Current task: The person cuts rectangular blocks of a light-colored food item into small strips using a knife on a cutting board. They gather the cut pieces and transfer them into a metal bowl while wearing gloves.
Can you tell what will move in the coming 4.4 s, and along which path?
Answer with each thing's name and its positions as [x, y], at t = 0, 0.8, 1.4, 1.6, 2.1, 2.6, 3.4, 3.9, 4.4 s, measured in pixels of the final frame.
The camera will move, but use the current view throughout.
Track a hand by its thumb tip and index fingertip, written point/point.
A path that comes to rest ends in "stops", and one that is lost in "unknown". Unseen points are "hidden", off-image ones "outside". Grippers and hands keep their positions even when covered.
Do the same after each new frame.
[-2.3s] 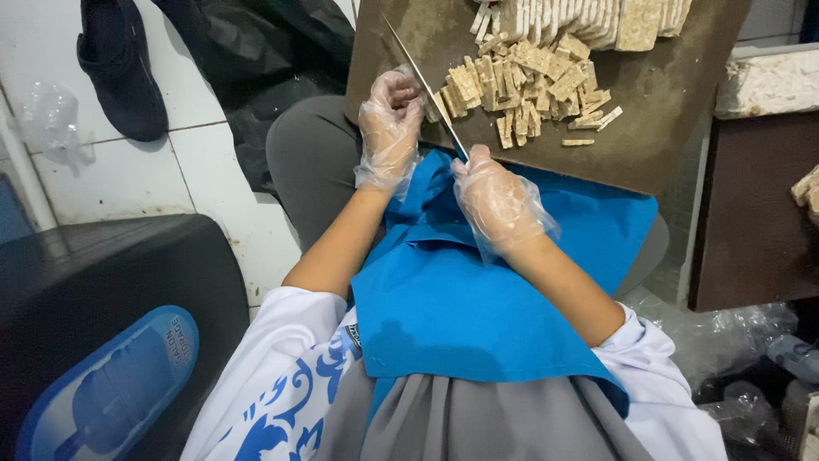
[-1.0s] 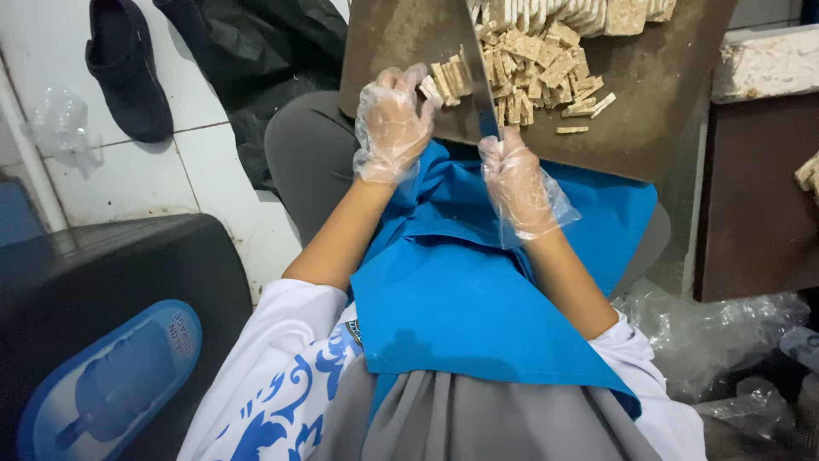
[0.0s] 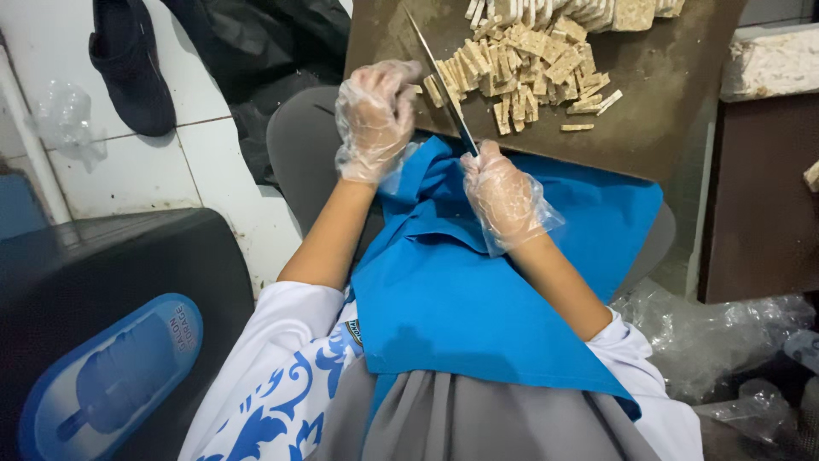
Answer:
white-handled knife: [453, 109] [445, 104] [571, 122] [588, 129] [604, 124] [480, 196] [492, 94] [477, 94] [473, 93]
small tempeh piece: [413, 90] [430, 90] hidden hidden hidden hidden hidden hidden hidden
stack of tempeh slices: hidden hidden outside outside outside outside [442, 86] stops
left hand: [410, 95]/[414, 75] [428, 103]/[417, 72] [538, 136]/[565, 111] [560, 139]/[598, 106] outside outside [445, 116]/[430, 50] [440, 105]/[440, 55] [439, 99]/[443, 60]
right hand: [466, 162]/[479, 164] [457, 152]/[478, 156] [577, 171]/[603, 169] [580, 176]/[609, 177] [594, 186]/[601, 190] [499, 219]/[505, 225] [499, 141]/[509, 149] [484, 149]/[499, 151] [484, 158]/[499, 158]

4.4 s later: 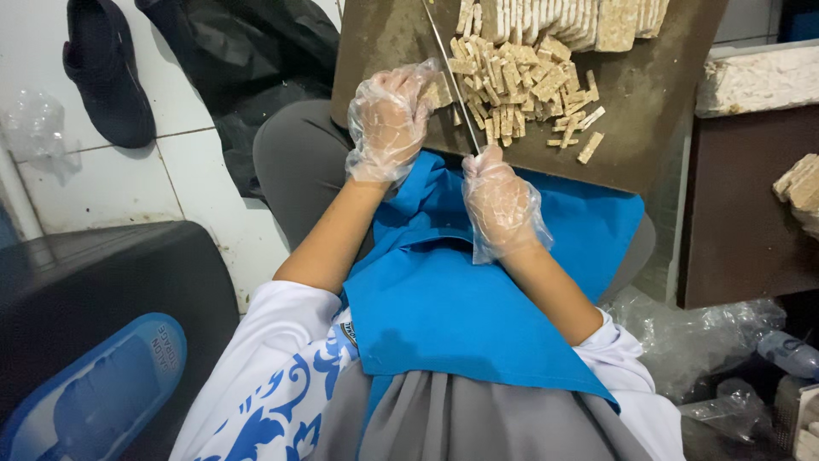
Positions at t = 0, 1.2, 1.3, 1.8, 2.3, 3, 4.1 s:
white-handled knife: [459, 100] [452, 101] [450, 104] [449, 95] [443, 94] [440, 95] [435, 97]
stack of tempeh slices: [433, 92] [431, 97] [430, 98] [424, 92] [421, 98] stops
left hand: [427, 105]/[431, 67] [421, 99]/[422, 77] [423, 97]/[423, 78] [413, 101]/[412, 73] [413, 100]/[415, 79] [404, 96]/[402, 71] [405, 93]/[397, 50]
right hand: [469, 162]/[483, 162] [457, 151]/[474, 152] [457, 158]/[474, 161] [454, 146]/[471, 142] [448, 140]/[468, 138] [446, 140]/[464, 139] [440, 137]/[461, 138]

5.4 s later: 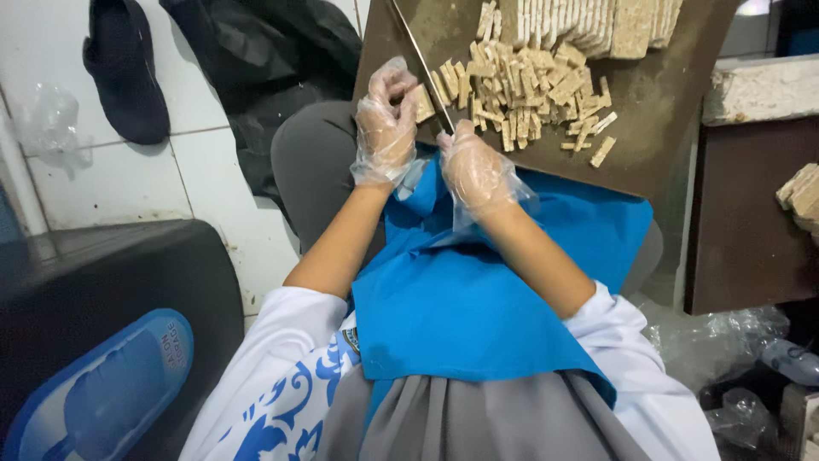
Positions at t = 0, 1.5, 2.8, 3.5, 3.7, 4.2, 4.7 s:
white-handled knife: [435, 95] [435, 97] [573, 120] [648, 149] [655, 147] stops
stack of tempeh slices: [513, 22] [513, 22] [513, 22] [507, 3] outside outside [503, 2]
left hand: [412, 90]/[400, 60] [413, 91]/[399, 72] [529, 98]/[554, 92] [508, 8]/outside [494, 1]/outside outside outside
right hand: [441, 134]/[460, 137] [448, 140]/[462, 143] [558, 170]/[575, 160] [600, 188]/[599, 179] [603, 183]/[600, 173] [607, 185]/[605, 174] [609, 184]/[622, 162]

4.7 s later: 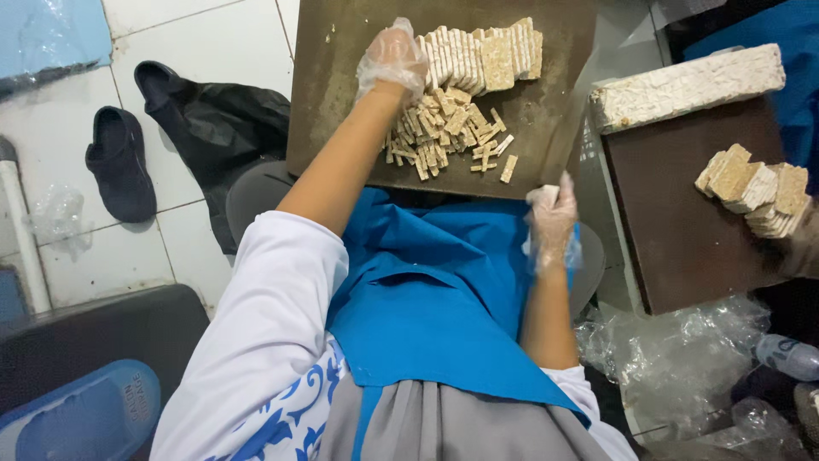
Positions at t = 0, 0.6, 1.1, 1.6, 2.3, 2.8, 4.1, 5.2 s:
white-handled knife: [561, 143] [573, 124] [597, 133] stops
stack of tempeh slices: [401, 58] [328, 20] [357, 47] stops
large bunch of tempeh strips: [439, 129] [439, 129] [433, 94] [435, 101] [464, 120] hidden hidden hidden
small bunch of tempeh strips: hidden hidden hidden hidden hidden [466, 186] [467, 146] [470, 147]
left hand: [408, 52]/[405, 49] [329, 36]/[334, 13] [425, 104]/[409, 69] [435, 106]/[431, 84] [457, 102]/[461, 87] [807, 338]/[810, 321] [450, 82]/[450, 66] [472, 107]/[477, 98]
right hand: [539, 188]/[546, 169] [539, 153]/[565, 142] [432, 113]/[472, 83] [439, 114]/[449, 92] [468, 108]/[475, 93] [797, 342]/outside [492, 117]/[519, 97] [473, 110]/[479, 94]

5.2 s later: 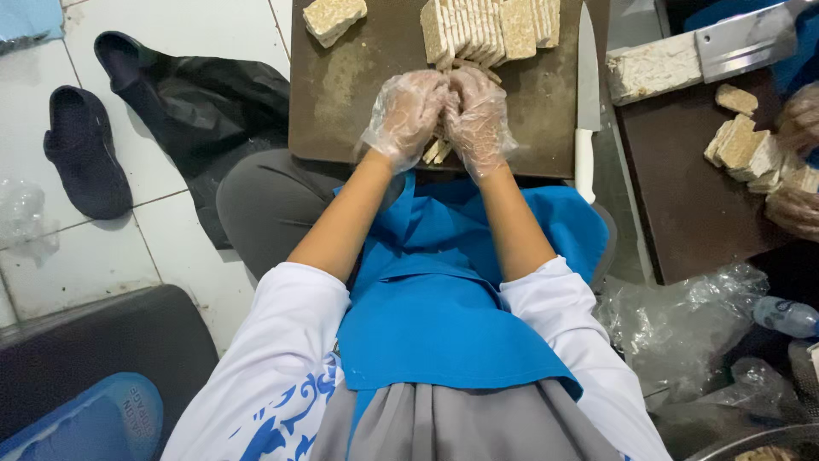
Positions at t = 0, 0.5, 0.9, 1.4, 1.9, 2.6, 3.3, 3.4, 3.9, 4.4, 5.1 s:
small bunch of tempeh strips: [439, 133] [438, 132] [423, 120] [418, 149] [410, 187] [424, 195] [444, 237] [466, 250] hidden hidden hidden
left hand: [443, 92]/[448, 83] [447, 89]/[447, 74] [374, 127]/[384, 111] [425, 171]/[457, 172] [408, 166]/[432, 162] [414, 176]/[440, 174] [431, 198]/[456, 185] [441, 205]/[466, 194] [711, 325]/[734, 329] [510, 271]/[505, 260] [460, 197]/[465, 173]
right hand: [445, 95]/[451, 78] [446, 85]/[452, 67] [415, 165]/[421, 93] [412, 147]/[407, 130] [420, 194]/[421, 176] [440, 172]/[438, 165] [462, 237]/[464, 217] [536, 229]/[530, 214] [531, 231]/[532, 219] [454, 275]/[452, 267] [510, 189]/[510, 193]

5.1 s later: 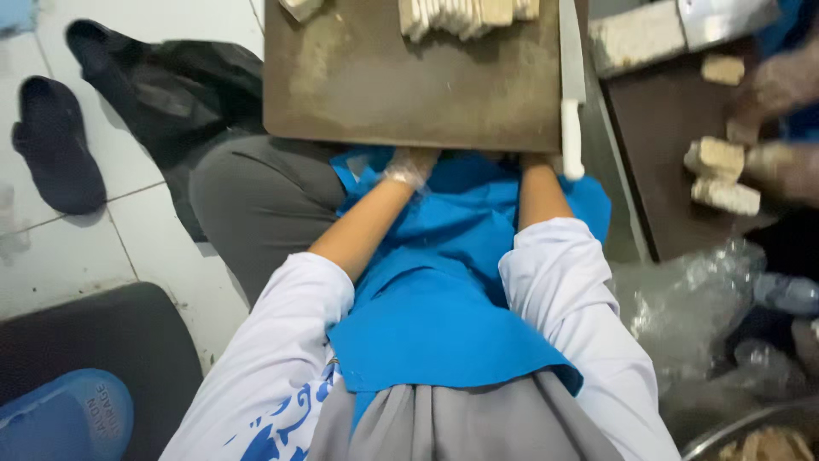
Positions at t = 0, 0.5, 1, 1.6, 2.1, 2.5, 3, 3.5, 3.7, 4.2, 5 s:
white-handled knife: [572, 77] [572, 77] [572, 77] [572, 77] [583, 70] [573, 72] [595, 82] [430, 136] [409, 131] [407, 126] [393, 116]
stack of tempeh slices: [301, 6] [301, 6] [301, 6] [301, 6] [301, 6] [301, 6] outside [324, 89] [320, 84] [318, 93] [308, 86]
left hand: [447, 136]/[451, 108] [443, 142]/[451, 121] [459, 181]/[467, 157] [423, 225]/[430, 148] [347, 20]/outside [430, 17]/outside [317, 22]/outside [357, 127]/[331, 61] [361, 130]/[324, 62] [355, 135]/[322, 65] [361, 130]/[333, 74]
right hand: [503, 129]/[504, 134] [520, 92]/[515, 95] [456, 170]/[442, 168] outside [556, 134]/[578, 111] [559, 134]/[582, 105] [571, 147]/[582, 127] [445, 201]/[453, 174] [426, 203]/[435, 175] [418, 193]/[425, 171] [397, 172]/[410, 170]

